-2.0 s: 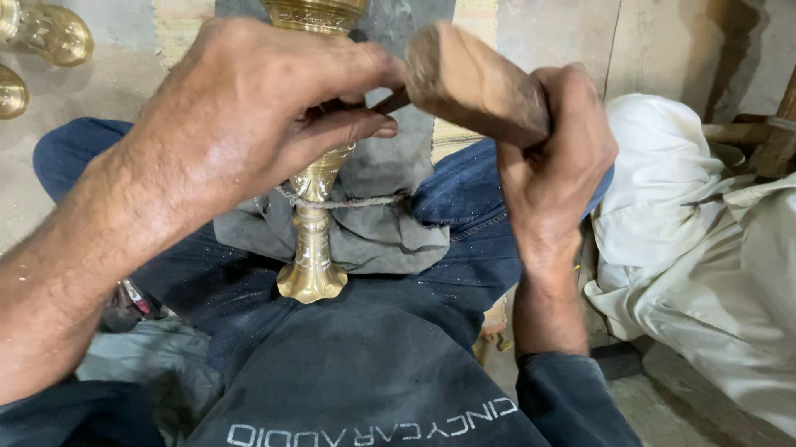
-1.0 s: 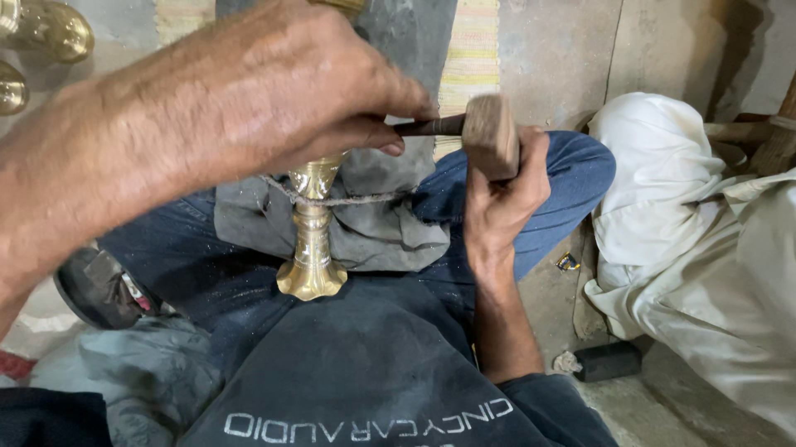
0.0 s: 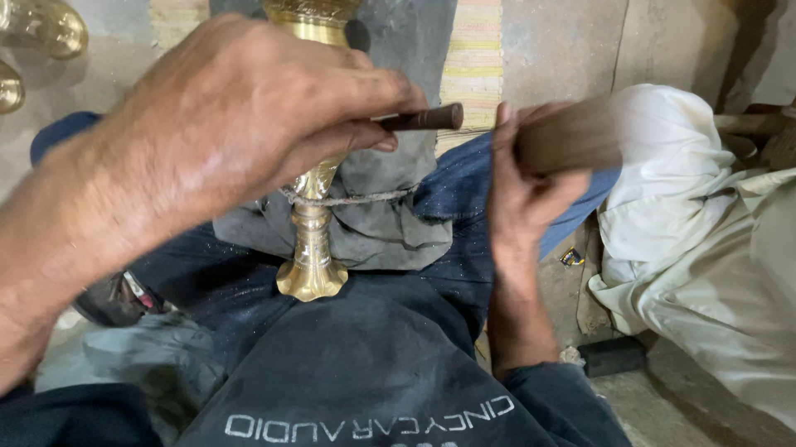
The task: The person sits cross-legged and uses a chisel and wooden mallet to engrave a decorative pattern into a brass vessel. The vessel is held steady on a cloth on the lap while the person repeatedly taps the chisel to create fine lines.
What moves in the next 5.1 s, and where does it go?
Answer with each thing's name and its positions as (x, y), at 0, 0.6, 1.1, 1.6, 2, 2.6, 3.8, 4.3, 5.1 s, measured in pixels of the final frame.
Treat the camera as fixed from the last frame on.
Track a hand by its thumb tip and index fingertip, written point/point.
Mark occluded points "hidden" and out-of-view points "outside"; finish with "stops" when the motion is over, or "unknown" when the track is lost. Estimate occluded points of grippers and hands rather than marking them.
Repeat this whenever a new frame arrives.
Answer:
wooden block mallet: (570, 137) (265, 107) (228, 153) (244, 206) (263, 193) (333, 32) (502, 99) (500, 146) (480, 138)
dark metal chisel: (420, 119) hidden hidden hidden hidden (140, 83) (415, 98) (425, 118) (423, 125)
engraved brass vase: (315, 168) (315, 168) (315, 168) (315, 168) (315, 168) (292, 134) (310, 150) stops
left hand: (385, 152)/(410, 102) (308, 140)/(275, 128) (297, 161)/(265, 156) (296, 173)/(258, 162) (283, 175)/(232, 153) (187, 97)/(156, 71) (377, 129)/(396, 86) (381, 147)/(405, 103) (381, 145)/(418, 103)
right hand: (502, 114)/(534, 117) (548, 81)/(524, 37) (515, 109)/(499, 58) (470, 152)/(469, 93) (449, 154)/(473, 78) (337, 145)/outside (454, 132)/(486, 101) (473, 132)/(489, 135) (478, 134)/(496, 134)

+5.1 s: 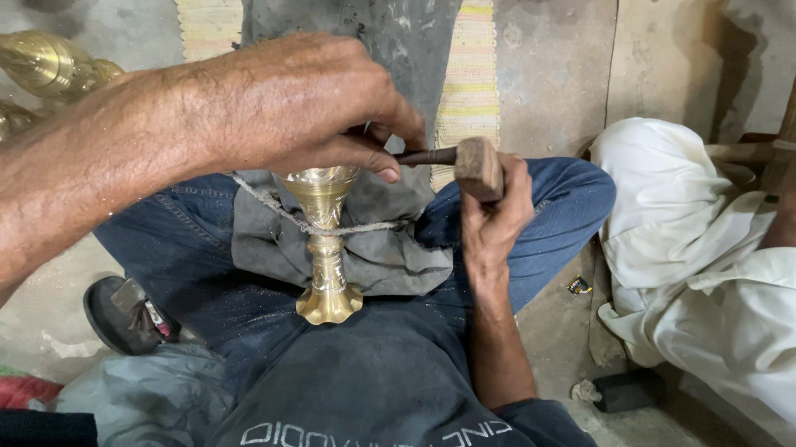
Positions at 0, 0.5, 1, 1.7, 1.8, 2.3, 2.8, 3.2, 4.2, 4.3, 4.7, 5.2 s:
wooden block mallet: (479, 169) (495, 172) (556, 175) (522, 159) (509, 150) (543, 49) (272, 57) (281, 84) (255, 169) (193, 202) (428, 55) (479, 160)
dark metal chisel: (423, 158) (426, 164) (422, 170) (417, 151) (414, 143) (354, 102) (283, 147) hidden hidden hidden (359, 123) (402, 144)
left hand: (385, 175)/(418, 139) (386, 182)/(428, 153) (383, 188)/(427, 154) (369, 175)/(400, 139) (373, 172)/(397, 137) (351, 151)/(343, 101) (313, 157)/(281, 139) (306, 156)/(267, 175) (300, 177)/(265, 178) (296, 171)/(262, 169) (347, 165)/(339, 129) (370, 180)/(393, 135)
right hand: (477, 165)/(494, 165) (484, 167)/(505, 163) (498, 164)/(510, 166) (494, 168)/(516, 155) (498, 162)/(530, 143) (511, 109)/(517, 57) (510, 51)/outside (491, 89)/(473, 26) (436, 105)/(393, 66) (460, 104)/(420, 64) (526, 89)/(530, 28) (505, 128)/(529, 135)

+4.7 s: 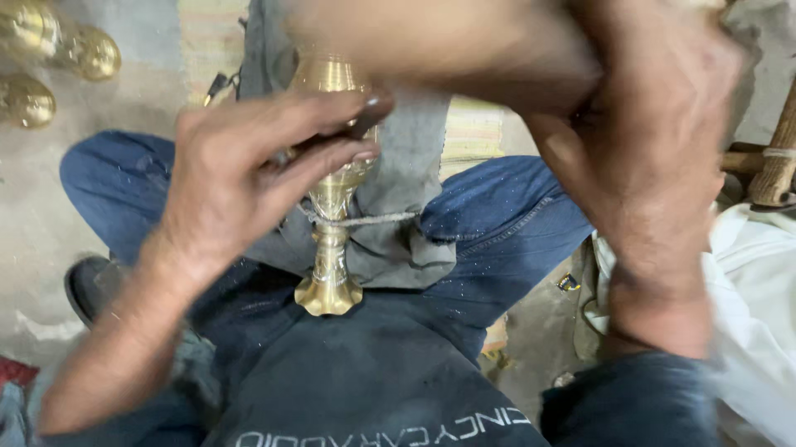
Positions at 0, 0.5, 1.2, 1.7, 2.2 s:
wooden block mallet: (448, 47) (484, 158) (579, 169) (479, 110) (343, 72)
dark metal chisel: (369, 114) (412, 139) (434, 155) (389, 126) (212, 97)
engraved brass vase: (332, 180) (332, 180) (332, 180) (332, 180) (320, 147)
left hand: (354, 156)/(348, 118) (378, 174)/(403, 129) (383, 173)/(420, 133) (371, 144)/(367, 112) (248, 104)/(229, 83)
right hand: (545, 89)/(558, 27) (512, 127)/(536, 135) (528, 116)/(550, 130) (515, 87)/(537, 85) (346, 174)/(384, 2)

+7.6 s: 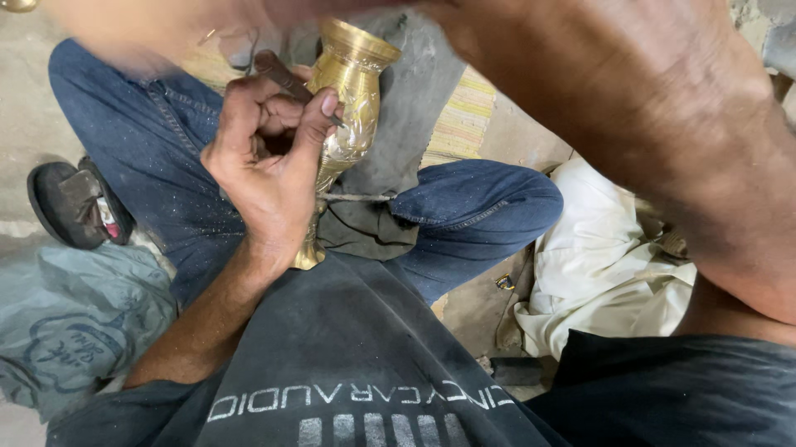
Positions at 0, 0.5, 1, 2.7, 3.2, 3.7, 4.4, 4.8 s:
wooden block mallet: hidden hidden (240, 53) hidden (334, 77) (390, 27) outside outside
dark metal chisel: (296, 87) (292, 93) (298, 103) (298, 108) (250, 84) (188, 52) (284, 67) (269, 74)
engraved brass vase: (345, 130) (345, 130) (345, 130) (345, 130) (345, 130) (319, 130) (320, 116) (320, 116)
left hand: (327, 99)/(294, 94) (321, 108)/(292, 89) (323, 105)/(288, 109) (330, 115)/(293, 122) (331, 125)/(296, 122) (234, 56)/(208, 49) (313, 85)/(282, 56) (301, 85)/(277, 83)

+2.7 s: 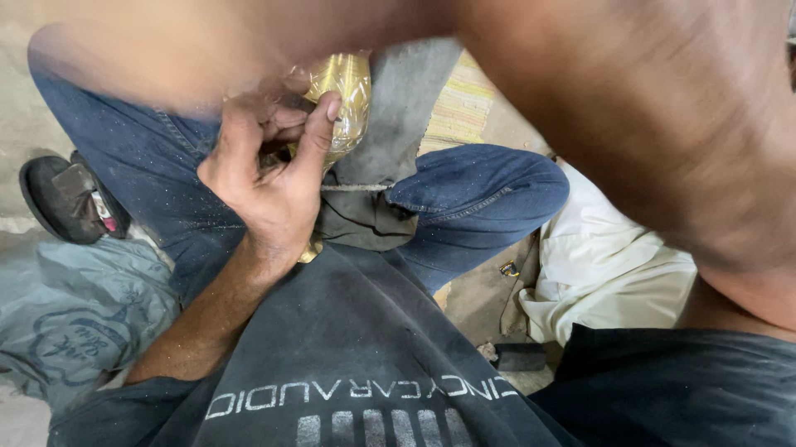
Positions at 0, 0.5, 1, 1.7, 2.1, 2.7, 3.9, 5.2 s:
wooden block mallet: hidden (333, 67) (393, 9) outside outside outside outside (281, 7)
dark metal chisel: (296, 99) (244, 74) (176, 42) (280, 56) (264, 64) (277, 64) (273, 69) (279, 77)
engraved brass vase: (345, 120) (345, 120) (319, 122) (327, 113) stops
left hand: (331, 106)/(292, 114) (332, 116)/(294, 114) (225, 46)/(198, 38) (312, 75)/(278, 44) (299, 74)/(274, 73) (312, 75)/(275, 77) (314, 81)/(273, 85) (312, 83)/(273, 87)

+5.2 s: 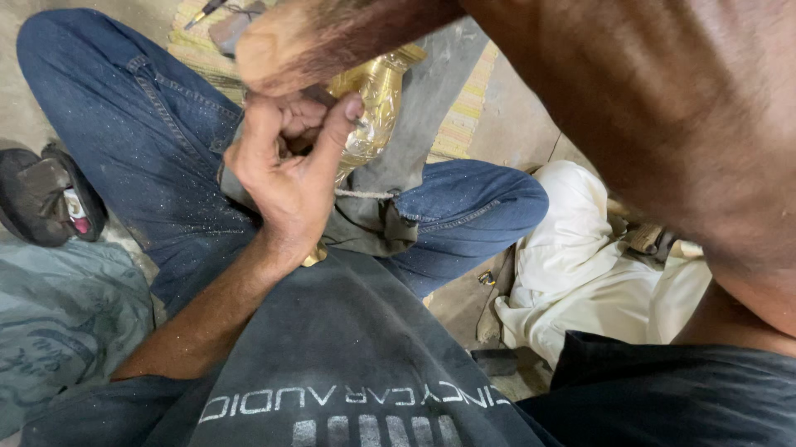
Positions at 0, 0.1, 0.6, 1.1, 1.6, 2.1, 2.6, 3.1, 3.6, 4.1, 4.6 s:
wooden block mallet: (342, 40) (244, 37) (214, 22) (340, 57) (358, 57) (340, 74) (279, 69) (263, 64) (318, 74) (359, 82) (395, 34)
dark metal chisel: (320, 96) (314, 90) (314, 91) (326, 106) (327, 110) (326, 113) (325, 116) (321, 117) (325, 124) (332, 117) (187, 59)
engraved brass vase: (364, 129) (364, 129) (364, 129) (364, 129) (364, 129) (364, 129) (364, 129) (364, 129) (364, 129) (364, 129) (346, 138)
left hand: (348, 103)/(314, 104) (345, 100)/(314, 103) (346, 105)/(313, 107) (349, 112)/(315, 115) (350, 113)/(314, 109) (349, 121)/(315, 124) (346, 118)/(313, 123) (352, 121)/(320, 122) (352, 127)/(317, 125) (349, 112)/(322, 121) (240, 71)/(206, 53)
right hand: (503, 70)/(526, 39) (502, 75)/(526, 41) (497, 77)/(520, 43) (498, 84)/(519, 52) (500, 88)/(522, 51) (499, 91)/(519, 56) (498, 97)/(518, 61) (498, 101)/(517, 63) (501, 112)/(517, 75) (510, 120)/(527, 81) (376, 62)/(407, 18)

